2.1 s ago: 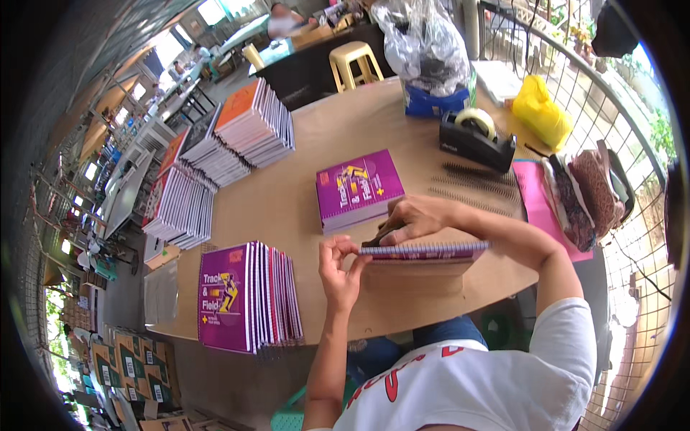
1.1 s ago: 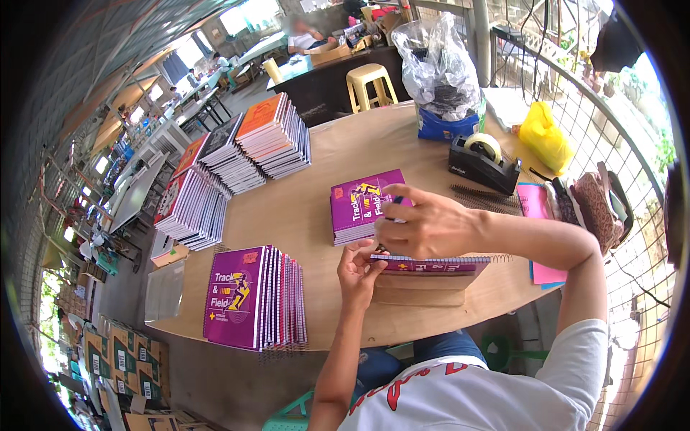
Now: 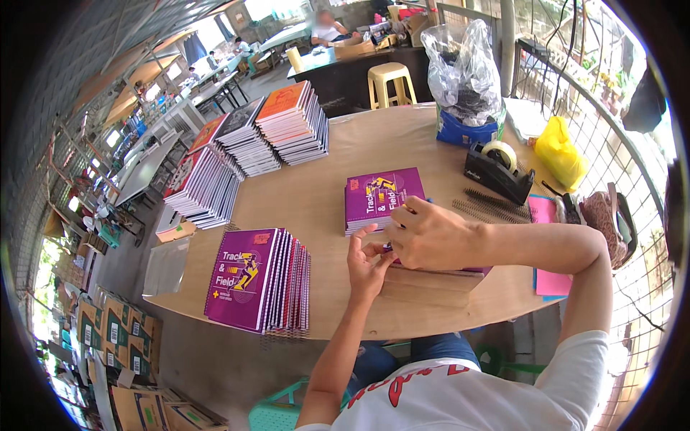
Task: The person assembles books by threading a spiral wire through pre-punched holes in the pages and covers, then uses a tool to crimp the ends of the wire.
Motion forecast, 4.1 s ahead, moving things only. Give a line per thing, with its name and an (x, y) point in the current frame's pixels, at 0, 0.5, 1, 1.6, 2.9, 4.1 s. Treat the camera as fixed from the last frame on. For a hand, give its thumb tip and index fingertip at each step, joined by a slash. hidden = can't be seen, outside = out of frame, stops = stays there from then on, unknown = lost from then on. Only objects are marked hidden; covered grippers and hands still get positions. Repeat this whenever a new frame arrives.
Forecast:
purple Track & Field notebook: (442, 269) (447, 265) (330, 213) (217, 227) (241, 279) (241, 279)
purple Track & Field notebook: (383, 195) (383, 195) (383, 195) (383, 195) (382, 197) (378, 257)
blue-handled pliers: (401, 232) (507, 238) (500, 263) stops
left hand: (401, 252)/(374, 226) (421, 262)/(407, 236) (267, 214)/(268, 175) (187, 269)/(164, 239) (354, 209)/(344, 213) (357, 277)/(336, 257)
right hand: (413, 253)/(413, 242) (498, 249)/(502, 236) (511, 257)/(516, 244) (271, 202)/(260, 165) (432, 278)/(416, 248) (419, 263)/(418, 248)

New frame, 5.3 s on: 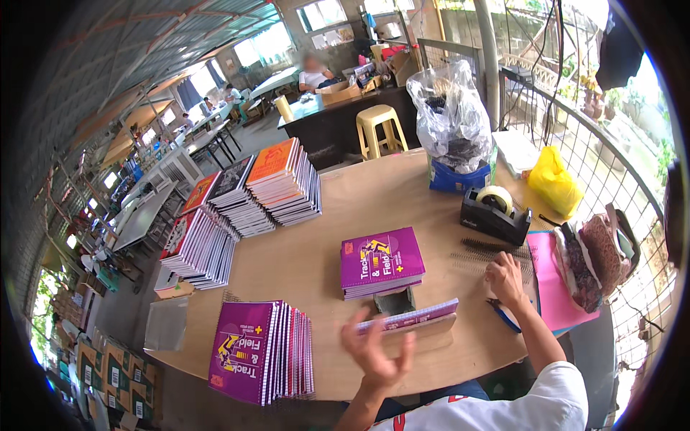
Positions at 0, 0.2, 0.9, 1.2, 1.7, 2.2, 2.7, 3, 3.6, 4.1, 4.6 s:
purple Track & Field notebook: (408, 319) (388, 324) (392, 322) (394, 320) (402, 319) (401, 317) (400, 323) (396, 322) (395, 322) (395, 322) (400, 327)
black spiral wire coil: (483, 260) (486, 259) (482, 291) (471, 337) (472, 341) (507, 319) (497, 301) (490, 295) (488, 292) (491, 292) (501, 289)
left hand: (411, 334)/(372, 314) (462, 314)/(448, 294) (455, 301)/(446, 293) (458, 302)/(450, 288) (469, 305)/(460, 289) (463, 304)/(457, 293) (459, 308)/(458, 301) (453, 309)/(451, 302) (452, 307)/(450, 303) (452, 309)/(455, 304) (446, 330)/(458, 320)
right hand: (489, 276)/(491, 271) (494, 263)/(494, 254) (486, 301)/(478, 291) (449, 337)/(451, 309) (452, 317)/(453, 307) (497, 285)/(485, 281) (485, 302)/(476, 295) (476, 297)/(471, 290) (470, 301)/(465, 296) (471, 303)/(468, 294) (476, 323)/(471, 315)

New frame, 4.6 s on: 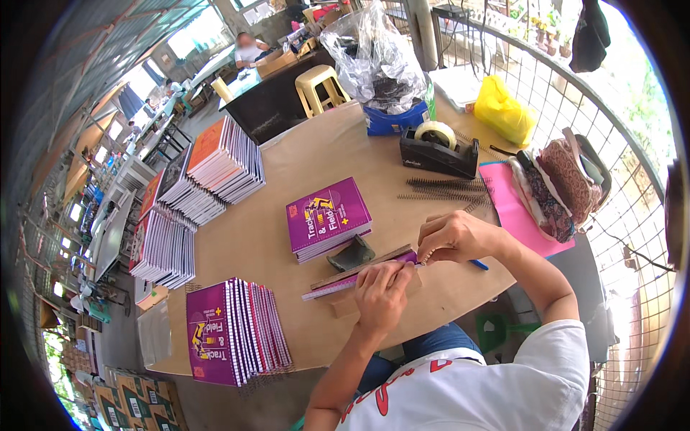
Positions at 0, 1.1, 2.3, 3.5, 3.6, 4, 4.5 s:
purple Track & Field notebook: (350, 281) (349, 277) (356, 273) (362, 270) (364, 272) (367, 272) (373, 266)
dark green rubber pad: (350, 255) (350, 255) (412, 229) (408, 242) (416, 233) (404, 229) (414, 221)
black spiral wire coil: (453, 226) (442, 241) (467, 249) (429, 249) (427, 253) (426, 251) (427, 244)
left hand: (401, 277)/(410, 265) (407, 264)/(406, 246) (424, 266)/(413, 253) (396, 267)/(375, 253) (395, 267)/(374, 252) (376, 265)/(346, 250) (373, 265)/(343, 261)
right hand: (432, 265)/(423, 258) (421, 264)/(413, 252) (425, 253)/(410, 229) (413, 239)/(407, 239) (421, 215)/(403, 238) (404, 225)/(396, 232) (415, 220)/(397, 232)

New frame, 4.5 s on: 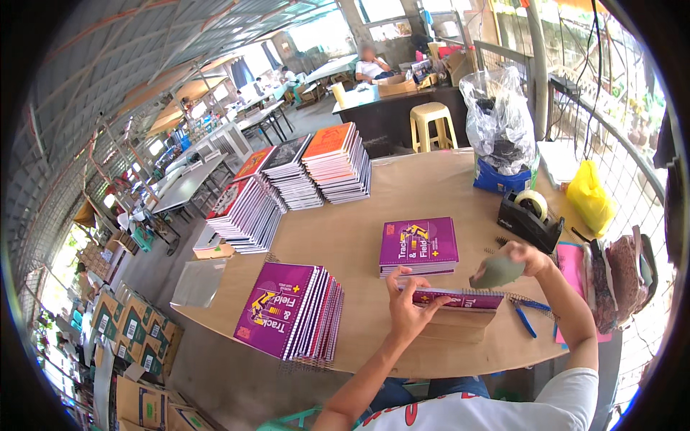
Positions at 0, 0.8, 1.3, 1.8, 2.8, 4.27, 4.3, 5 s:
purple Track & Field notebook: (450, 300) (459, 299) (455, 300) (458, 299) (468, 300) stops
dark green rubber pad: (497, 272) (546, 267) (495, 284) (478, 286) (468, 286) (478, 281) (479, 283) (462, 278)
black spiral wire coil: (500, 295) (505, 301) (504, 303) (495, 298) (506, 296) (498, 297) (485, 300) (487, 297)
left hand: (450, 298)/(426, 286) (464, 298)/(451, 290) (462, 296)/(450, 288) (456, 301)/(447, 292) (454, 296)/(435, 286) (433, 296)/(425, 291) (433, 296)/(426, 291) (422, 295)/(418, 290)
right hand: (499, 270)/(478, 278) (534, 270)/(509, 280) (500, 280)/(488, 280) (485, 288)/(475, 286) (474, 284)/(468, 285) (484, 273)/(464, 283) (488, 268)/(463, 283) (458, 278)/(450, 279)

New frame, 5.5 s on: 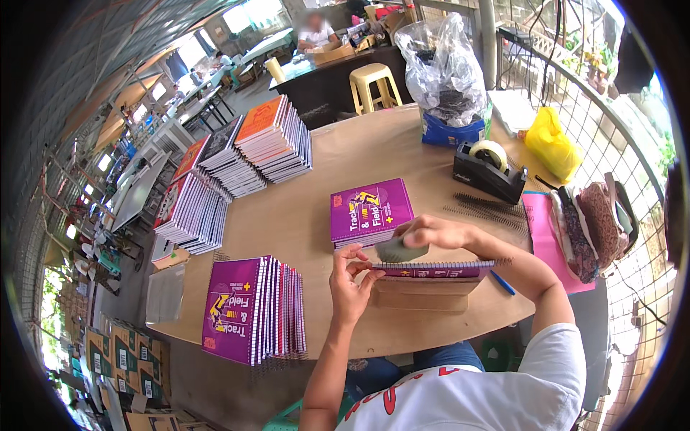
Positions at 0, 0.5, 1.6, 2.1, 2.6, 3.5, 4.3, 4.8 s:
purple Track & Field notebook: (431, 272) (436, 272) (438, 270) (445, 272) (252, 261) (229, 308) stops
purple Track & Field notebook: (371, 209) (371, 209) (371, 209) (371, 209) (371, 209) (371, 209) (355, 235) (337, 251)
blue-handled pliers: (501, 280) (495, 260) (398, 259) (511, 264) (506, 260) (515, 262) stops
dark green rubber pad: (401, 249) (421, 244) stops
black spiral wire coil: (440, 264) (438, 264) (442, 265) (447, 263) (185, 232) (205, 304) stops
left hand: (383, 271)/(360, 246) (389, 269)/(377, 262) (398, 264)/(373, 234) (427, 277)/(431, 252) (192, 295)/(172, 262) (331, 226)/(319, 227) (326, 263)/(310, 245) (310, 268)/(299, 254)
right hand: (403, 242)/(391, 247) (489, 268)/(494, 248) (423, 265)/(420, 251) (507, 268)/(511, 252) (507, 264)/(510, 248) (428, 280)/(421, 254) (398, 233)/(394, 218) (367, 252)/(372, 237)

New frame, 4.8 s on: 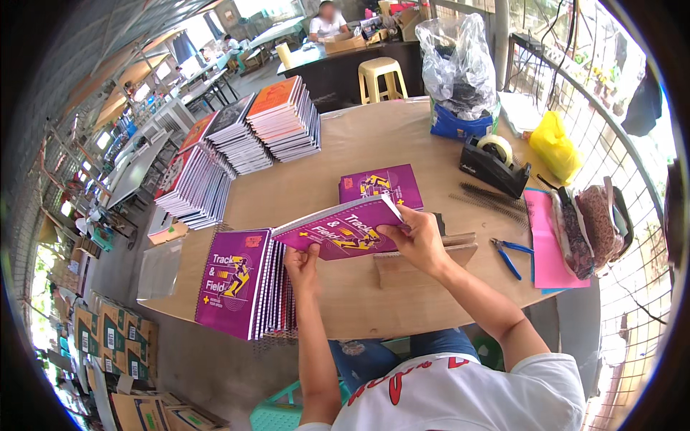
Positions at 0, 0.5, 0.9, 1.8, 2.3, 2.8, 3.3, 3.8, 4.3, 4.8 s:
purple Track & Field notebook: (343, 230) (433, 239) (397, 245) (386, 252) (386, 249) (384, 249) (382, 249) (383, 250) stops
black spiral wire coil: (491, 206) (491, 206) (491, 206) (470, 233) (471, 228) (470, 234) (466, 239) (465, 242) (460, 242) (458, 253)
left hand: (316, 244)/(305, 230) (386, 261)/(360, 230) (357, 237)/(343, 228) (443, 245)/(441, 239) (444, 239)/(443, 234) (442, 242)/(440, 237) (442, 240)/(440, 234) (437, 244)/(436, 230) (433, 248)/(435, 226) (444, 259)/(439, 236)
right hand: (378, 227)/(383, 213) (469, 240)/(465, 224) (438, 227)/(426, 222) (461, 240)/(455, 231) (458, 235)/(457, 230) (456, 240)/(455, 233) (454, 241)/(451, 231) (449, 253)/(451, 238) (450, 250)/(450, 239) (451, 259)/(448, 248)

